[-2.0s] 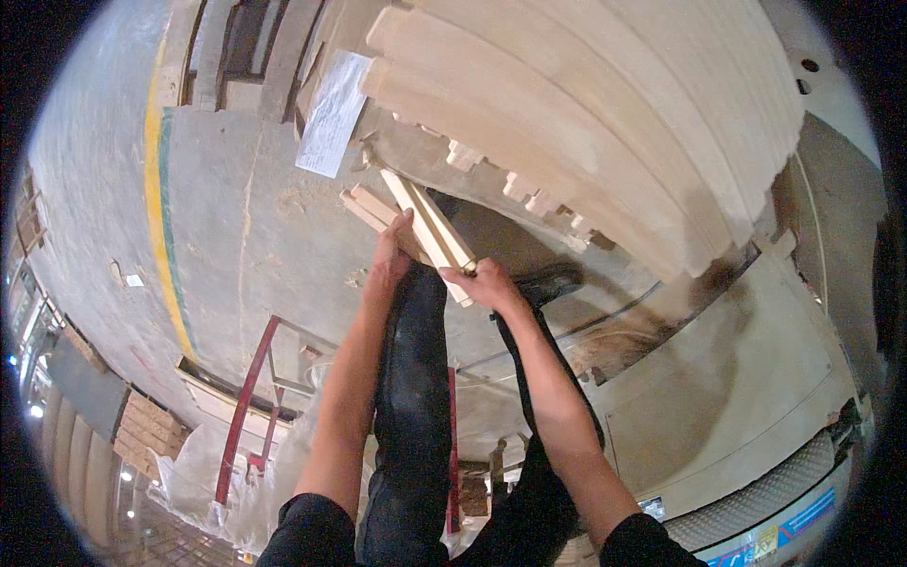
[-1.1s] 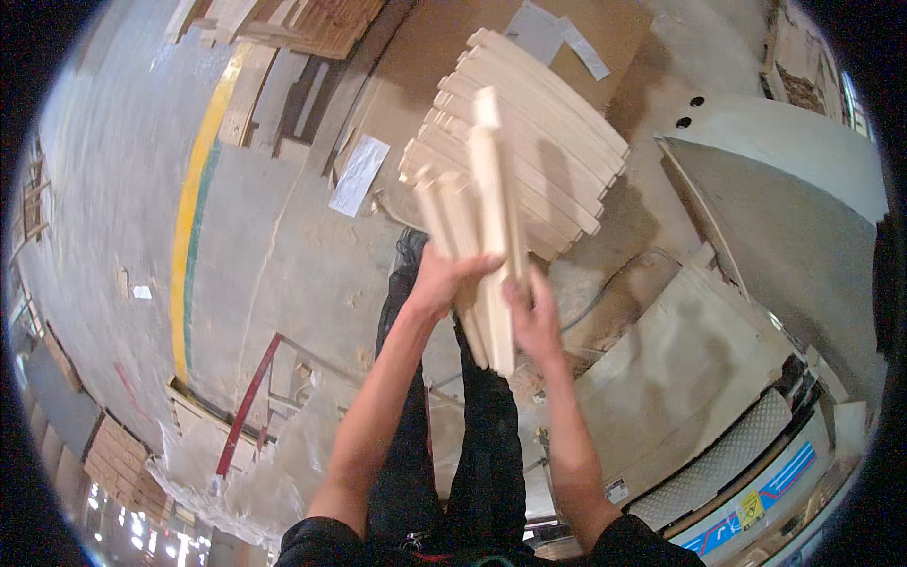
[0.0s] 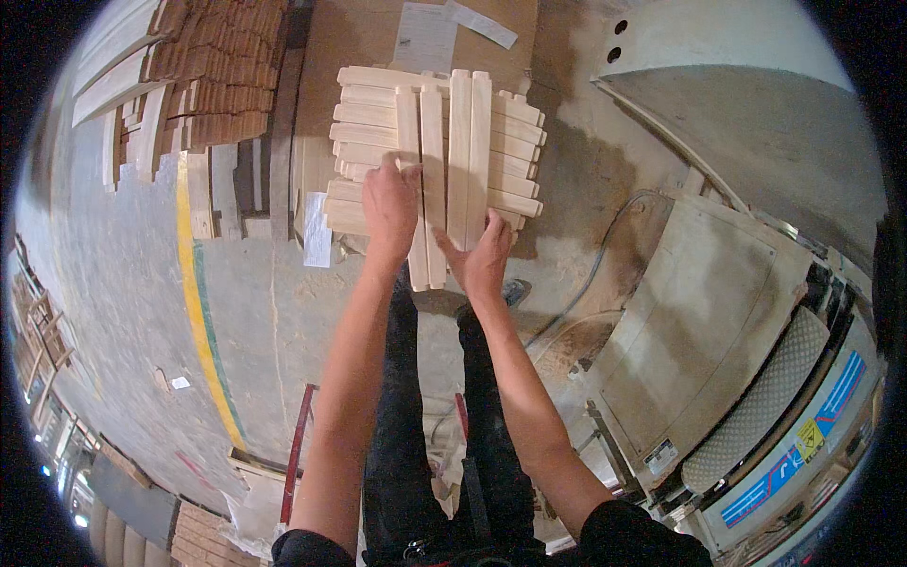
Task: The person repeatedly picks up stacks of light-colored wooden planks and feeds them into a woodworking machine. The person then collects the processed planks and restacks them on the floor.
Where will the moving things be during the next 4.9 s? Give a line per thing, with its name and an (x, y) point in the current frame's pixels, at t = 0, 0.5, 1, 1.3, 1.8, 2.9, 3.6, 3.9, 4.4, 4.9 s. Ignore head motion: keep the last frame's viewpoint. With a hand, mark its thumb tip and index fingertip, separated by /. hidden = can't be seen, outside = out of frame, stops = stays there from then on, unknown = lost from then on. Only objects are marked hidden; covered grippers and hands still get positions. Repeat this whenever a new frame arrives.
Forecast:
bundle of light wooden planks: (444, 170) (451, 171) (498, 308) (621, 353) (681, 381) (735, 465) (748, 442) (756, 437) hidden hidden
bundle of light wooden planks: (392, 194) (392, 194) (392, 194) (392, 194) (392, 194) (392, 194) (392, 194) (392, 194) (392, 194) (433, 206)
left hand: (412, 170)/(399, 161) (351, 251)/(367, 247) (423, 276)/(510, 232) (552, 362)/(686, 234) (682, 372)/(752, 258) (736, 452)/(728, 466) (734, 433)/(724, 439) (702, 408)/(692, 412) (451, 286)/(444, 281) (340, 196)/(308, 208)
right hand: (435, 233)/(490, 208) (406, 247)/(488, 216) (460, 418)/(542, 362) (642, 451)/(641, 401) (665, 457)/(662, 408) (726, 447)/(719, 469) (752, 428)/(737, 454) (760, 425)/(745, 445) (643, 360)/(648, 355) (481, 247)/(545, 191)

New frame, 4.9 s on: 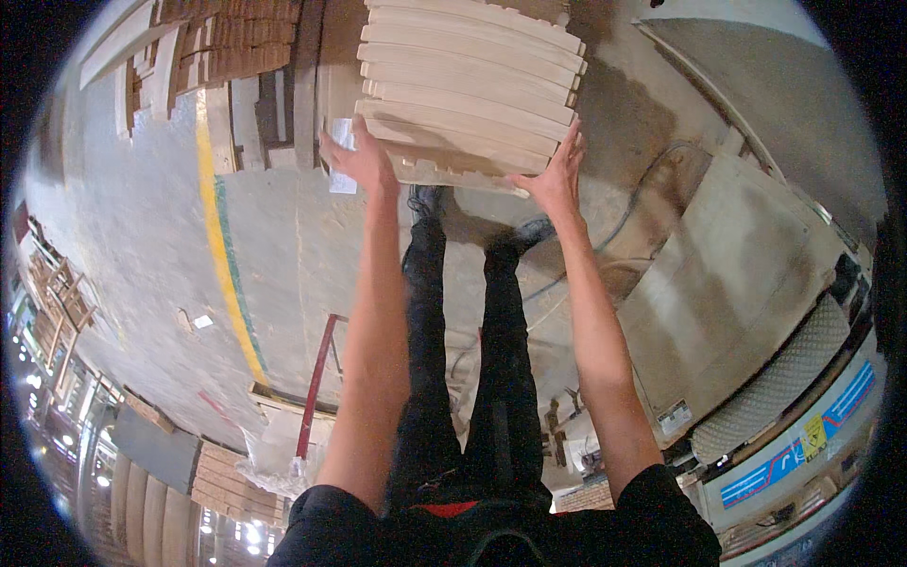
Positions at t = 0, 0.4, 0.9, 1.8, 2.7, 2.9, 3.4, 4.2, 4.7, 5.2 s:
bundle of light wooden planks: (461, 130) (458, 131) (461, 123) (436, 136) (748, 448) (757, 432) (763, 421) hidden hidden hidden
bundle of light wooden planks: hidden hidden hidden hidden (462, 136) (462, 136) (462, 136) (462, 136) (443, 138) (439, 130)
left hand: (362, 118)/(328, 132) (365, 88)/(336, 85) (389, 77)/(357, 72) (361, 170)/(367, 163) (666, 324)/(670, 318) (643, 313)/(650, 306) (643, 315)/(651, 312) (399, 155)/(408, 164) (425, 123)/(409, 128) (431, 120)/(411, 128)
right hand: (511, 173)/(581, 120) (516, 169)/(574, 112) (521, 170)/(576, 115) (485, 203)/(498, 119) (737, 441)/(722, 440) (760, 421)/(748, 421) (771, 413)/(765, 424) (515, 187)/(564, 141) (510, 189)/(561, 133) (517, 186)/(557, 117)

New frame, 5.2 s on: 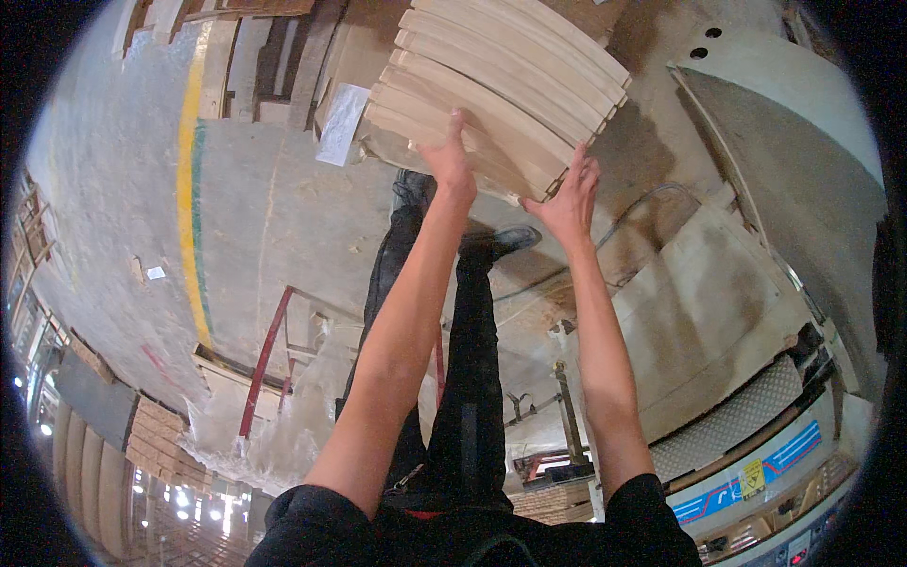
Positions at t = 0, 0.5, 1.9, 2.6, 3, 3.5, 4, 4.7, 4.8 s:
bundle of light wooden planks: (468, 125) (471, 122) (724, 424) (707, 471) (691, 476) (705, 462) hidden hidden hidden
left hand: (460, 112)/(432, 113) (415, 132)/(434, 126) (720, 420)/(755, 368) (704, 461)/(694, 452) (690, 447)/(681, 455) (669, 371)/(666, 372) (583, 308)/(582, 306) (437, 141)/(440, 150) (438, 140)/(442, 148)
right hand: (526, 199)/(585, 143) (496, 185)/(523, 116) (659, 450)/(663, 425) (646, 476)/(664, 477) (688, 459)/(677, 468) (709, 448)/(701, 443) (686, 421)/(696, 428) (512, 194)/(570, 151) (514, 195)/(571, 152)

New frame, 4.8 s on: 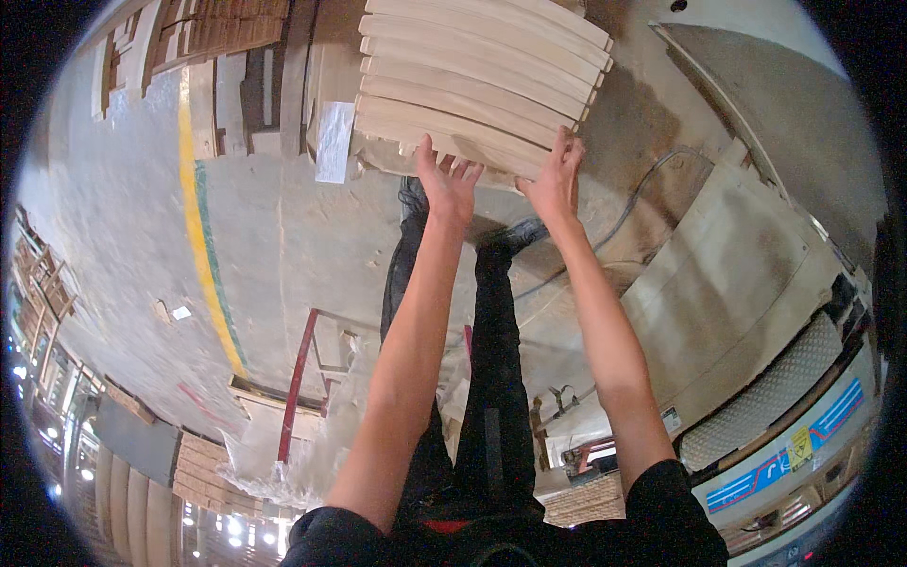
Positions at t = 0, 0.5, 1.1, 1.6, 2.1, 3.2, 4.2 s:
bundle of light wooden planks: (461, 123) (453, 119) (456, 161) (688, 311) (738, 429) (752, 427) hidden
left hand: (423, 135)/(433, 143) (420, 136)/(432, 137) (403, 170)/(447, 151) (679, 309)/(709, 278) (717, 415)/(710, 409) (718, 396)/(715, 402) (467, 225)/(480, 217)
right hand: (515, 179)/(565, 124) (509, 187)/(542, 118) (494, 251)/(520, 169) (596, 382)/(670, 348) (691, 451)/(714, 459) (754, 413)/(736, 421) (585, 290)/(607, 258)

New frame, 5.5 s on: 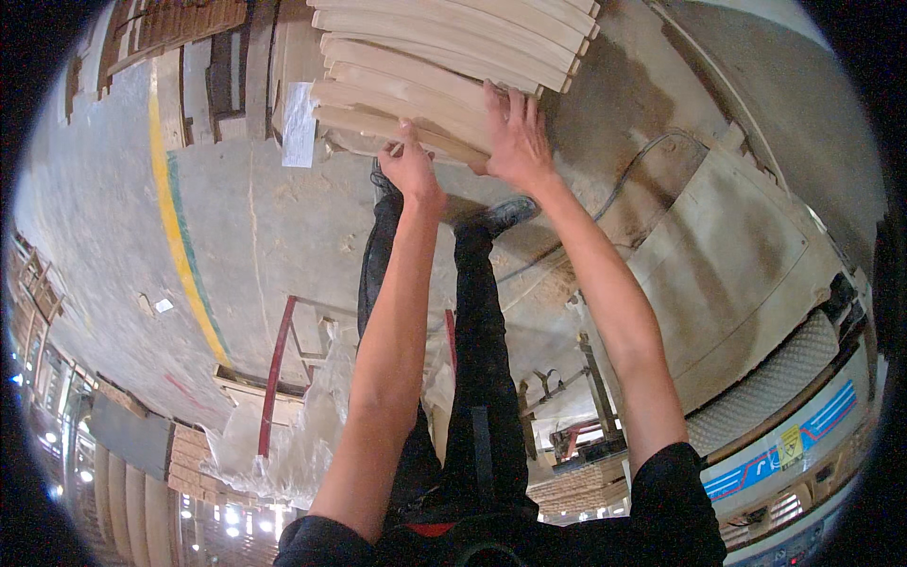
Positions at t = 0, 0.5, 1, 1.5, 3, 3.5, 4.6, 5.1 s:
bundle of light wooden planks: (418, 102) (418, 102) (415, 105) (418, 114) (698, 308) (745, 454) (742, 437) (735, 426)
left hand: (405, 119)/(399, 134) (405, 102)/(384, 114) (401, 108)/(387, 121) (356, 139)/(392, 127) (640, 180)/(694, 128) (734, 426)/(723, 428) (721, 372)/(717, 370) (709, 355)/(709, 358)
right hand: (477, 164)/(491, 82) (479, 166)/(496, 93) (466, 166)/(486, 92) (449, 189)/(465, 101) (597, 408)/(712, 342) (692, 463)/(704, 472) (746, 417)/(724, 429) (735, 425)/(722, 427)

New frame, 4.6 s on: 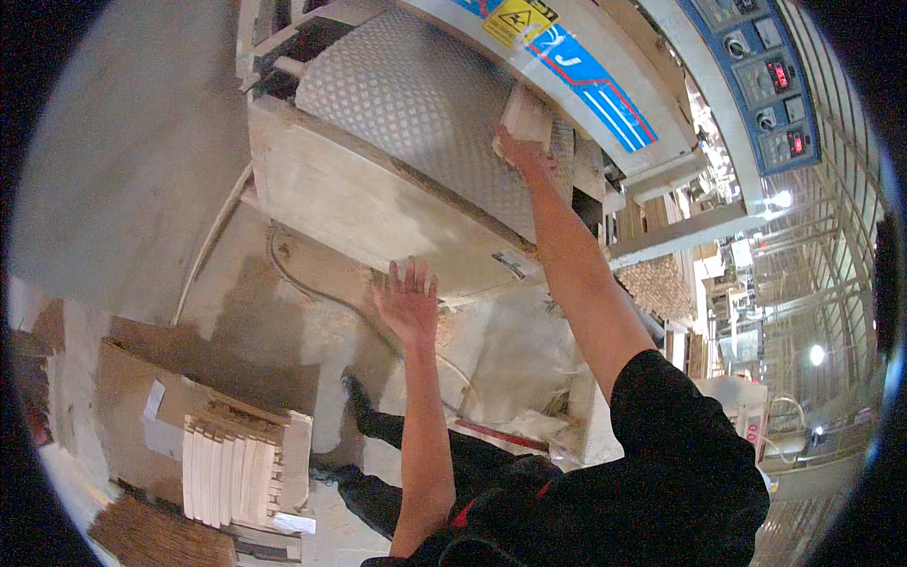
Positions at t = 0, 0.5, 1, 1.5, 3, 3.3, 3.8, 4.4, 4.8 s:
bundle of light wooden planks: (254, 481) (254, 481) (254, 481) (254, 481) (253, 489) (273, 514) (242, 497) (312, 364) (530, 180)
left hand: (373, 285)/(394, 259) (360, 306)/(378, 283) (341, 323)/(359, 301) (334, 351)/(351, 330) (274, 503)/(284, 491) (281, 524)/(272, 496) (255, 526)/(231, 465) (280, 392)/(292, 353) (480, 193)/(529, 191)
right hand: (497, 127)/(533, 142) (529, 122)/(544, 133) (534, 140)/(541, 142) (536, 151)/(544, 147) (287, 460)/(243, 452) (332, 497)/(289, 471) (348, 431)/(322, 413) (394, 431)/(380, 353) (488, 237)/(547, 216)

